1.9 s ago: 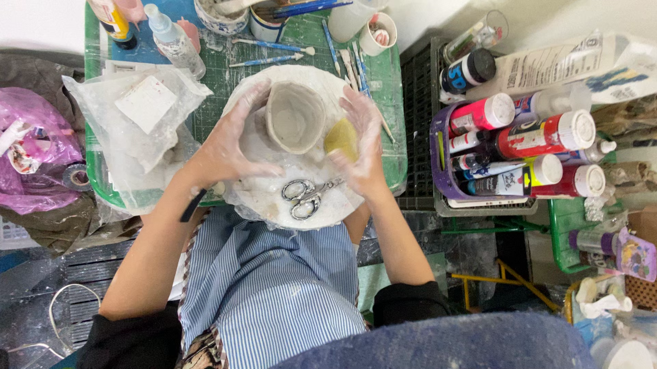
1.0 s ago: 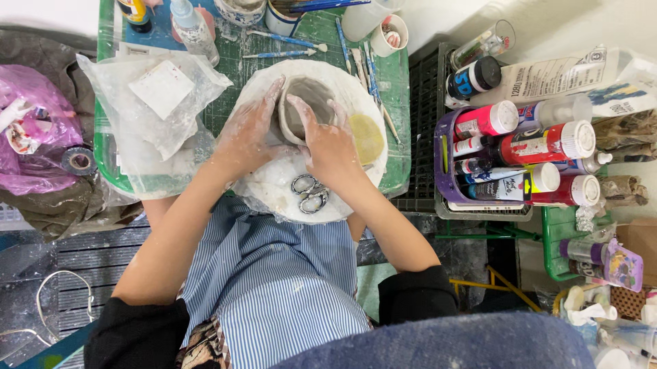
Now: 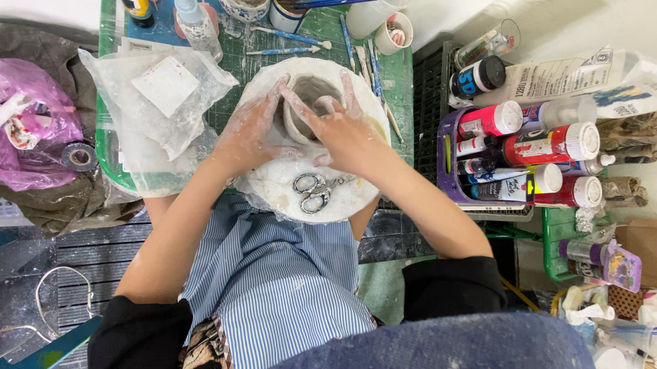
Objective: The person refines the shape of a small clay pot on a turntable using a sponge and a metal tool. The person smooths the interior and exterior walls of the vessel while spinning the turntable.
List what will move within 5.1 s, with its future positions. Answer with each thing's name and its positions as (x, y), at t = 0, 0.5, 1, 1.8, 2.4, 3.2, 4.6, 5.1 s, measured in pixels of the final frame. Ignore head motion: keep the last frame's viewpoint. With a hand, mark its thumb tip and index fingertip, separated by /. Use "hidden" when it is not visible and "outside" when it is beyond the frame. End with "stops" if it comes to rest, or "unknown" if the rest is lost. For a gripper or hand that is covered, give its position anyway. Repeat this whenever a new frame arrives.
small gray clay pot: (312, 108) (310, 110) (309, 111) (312, 111) (311, 111) (316, 116) (303, 132) (302, 132)
left hand: (293, 153)/(283, 75) (297, 157)/(278, 73) (291, 154)/(273, 70) (290, 154)/(276, 75) (300, 152)/(275, 69) (310, 160)/(312, 133) (285, 105)/(282, 82) (318, 177)/(263, 81)
right hand: (317, 166)/(286, 90) (315, 175)/(290, 96) (320, 179)/(281, 99) (279, 157)/(311, 71) (329, 147)/(318, 82) (344, 146)/(342, 132) (347, 145)/(351, 125) (348, 143)/(348, 125)

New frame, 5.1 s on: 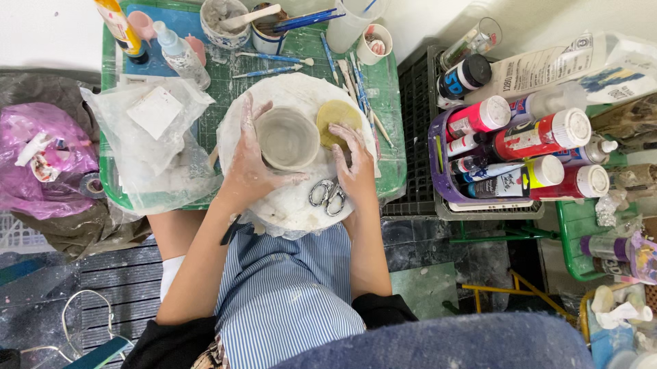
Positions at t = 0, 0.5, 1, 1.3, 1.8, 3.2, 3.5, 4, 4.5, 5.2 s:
round yellow sponge: (338, 123) (338, 123) (332, 119) (328, 126) (356, 118) outside outside outside outside outside
right hand: (334, 147)/(333, 130) (327, 137)/(323, 111) (321, 147)/(342, 92) (330, 144)/(338, 107) (369, 121)/(362, 105) outside outside outside outside outside

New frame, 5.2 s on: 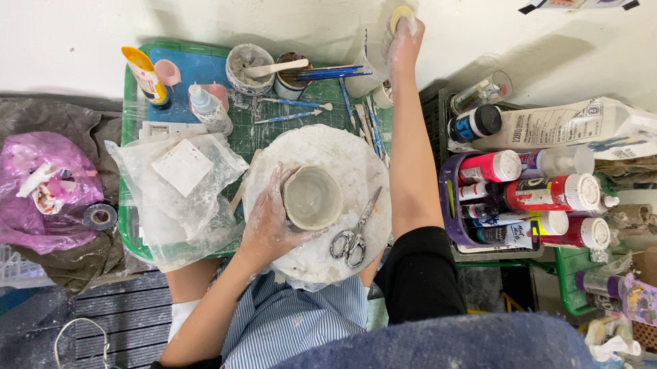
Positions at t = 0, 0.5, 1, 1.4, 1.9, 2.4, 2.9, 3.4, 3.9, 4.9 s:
round yellow sponge: (402, 21) (393, 82) (290, 191) (312, 203) (300, 183) (321, 185) (337, 159) (336, 170) (351, 226) (347, 234)
left hand: (322, 232)/(277, 166) (322, 236)/(283, 170) (309, 226)/(289, 182) (316, 237)/(288, 181) (309, 230)/(287, 183) (319, 237)/(287, 178) (295, 186)/(302, 158) (318, 173)/(319, 166) (316, 173)/(326, 162) (326, 185)/(335, 181)
right hand: (403, 23)/(397, 15) (397, 71)/(393, 64) (293, 205)/(281, 176) (323, 220)/(308, 193) (299, 199)/(283, 166) (329, 198)/(314, 168) (322, 180)/(332, 139) (348, 182)/(330, 157) (361, 240)/(355, 213) (354, 253)/(341, 231)

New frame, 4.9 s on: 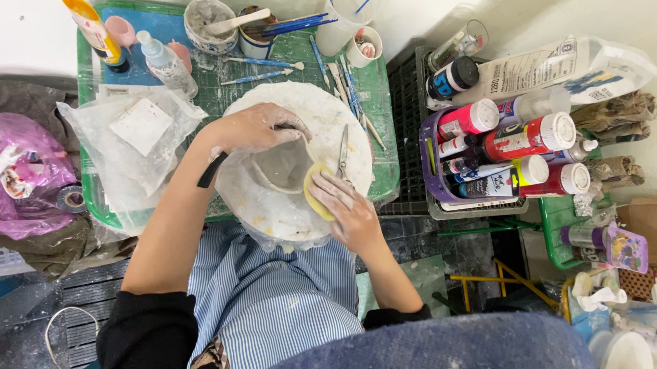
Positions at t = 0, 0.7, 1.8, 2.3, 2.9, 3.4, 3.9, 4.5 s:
round yellow sponge: (321, 191) (310, 196) (292, 157) (295, 196) (286, 199) (287, 196) (274, 187) (279, 195)
left hand: (296, 140)/(307, 137) (302, 147)/(312, 144) (295, 203)/(231, 123) (283, 197)/(251, 123) (284, 194)/(251, 123) stops
right hand: (332, 210)/(314, 186) (319, 213)/(303, 191) (306, 172)/(286, 152) (319, 214)/(287, 209) (302, 208)/(278, 205) (304, 213)/(277, 210) (290, 204)/(265, 201) (299, 210)/(273, 208)

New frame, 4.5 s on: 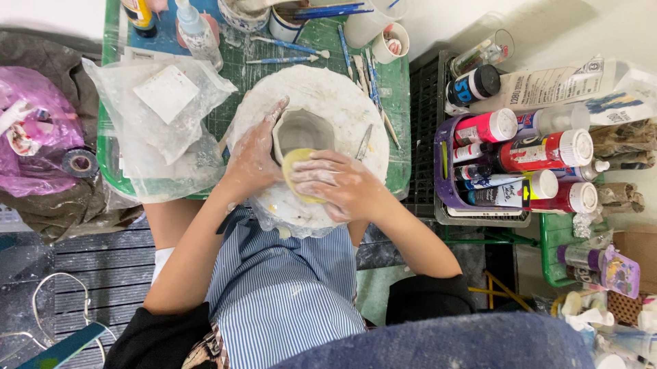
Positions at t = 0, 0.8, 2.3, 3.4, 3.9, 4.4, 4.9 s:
small gray clay pot: (303, 137) (298, 141) (310, 141) (310, 141) (309, 142) (309, 144) (314, 147)
round yellow sponge: (305, 174) (314, 142) (305, 172) (302, 168) (304, 169) (314, 172) (352, 117)
left hand: (303, 171)/(282, 100) (303, 178)/(291, 137) (292, 182)/(295, 159) (287, 188)/(293, 131) (292, 179)/(295, 137) (295, 179)/(294, 141) (300, 179)/(292, 156)
right hand: (322, 192)/(298, 186) (309, 168)/(304, 153) (314, 185)/(306, 162) (306, 179)/(305, 162) (304, 189)/(296, 165) (305, 189)/(305, 169) (358, 119)/(364, 105)

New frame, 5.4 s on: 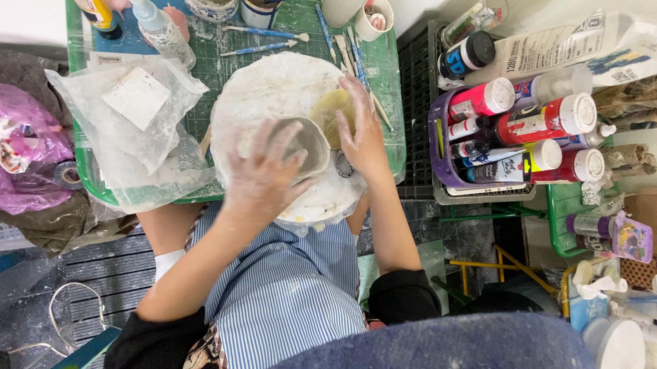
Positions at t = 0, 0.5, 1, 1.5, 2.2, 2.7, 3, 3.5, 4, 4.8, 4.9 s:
small gray clay pot: (298, 147) (287, 135) (292, 112) (302, 110) (309, 101) (307, 103) (315, 104) (311, 92) (308, 86) stops
round yellow sponge: (334, 117) (324, 144) (315, 171) stops
left hand: (318, 182)/(296, 161) (286, 174)/(276, 164) (275, 153)/(261, 89) (319, 154)/(258, 60) (320, 146)/(271, 43) (319, 141)/(273, 50) (313, 151)/(289, 57) (317, 136)/(282, 37) (317, 136)/(298, 41) (320, 130)/(285, 33) (319, 135)/(292, 37)
right hand: (341, 116)/(344, 83) (316, 173)/(305, 159) (317, 152)/(318, 137) (349, 85)/(329, 71) (322, 108)/(332, 28) (330, 84)/outside (284, 55)/(236, 44) (304, 129)/(319, 86) (293, 141)/(299, 113) (302, 142)/(304, 110) (312, 143)/(309, 112)

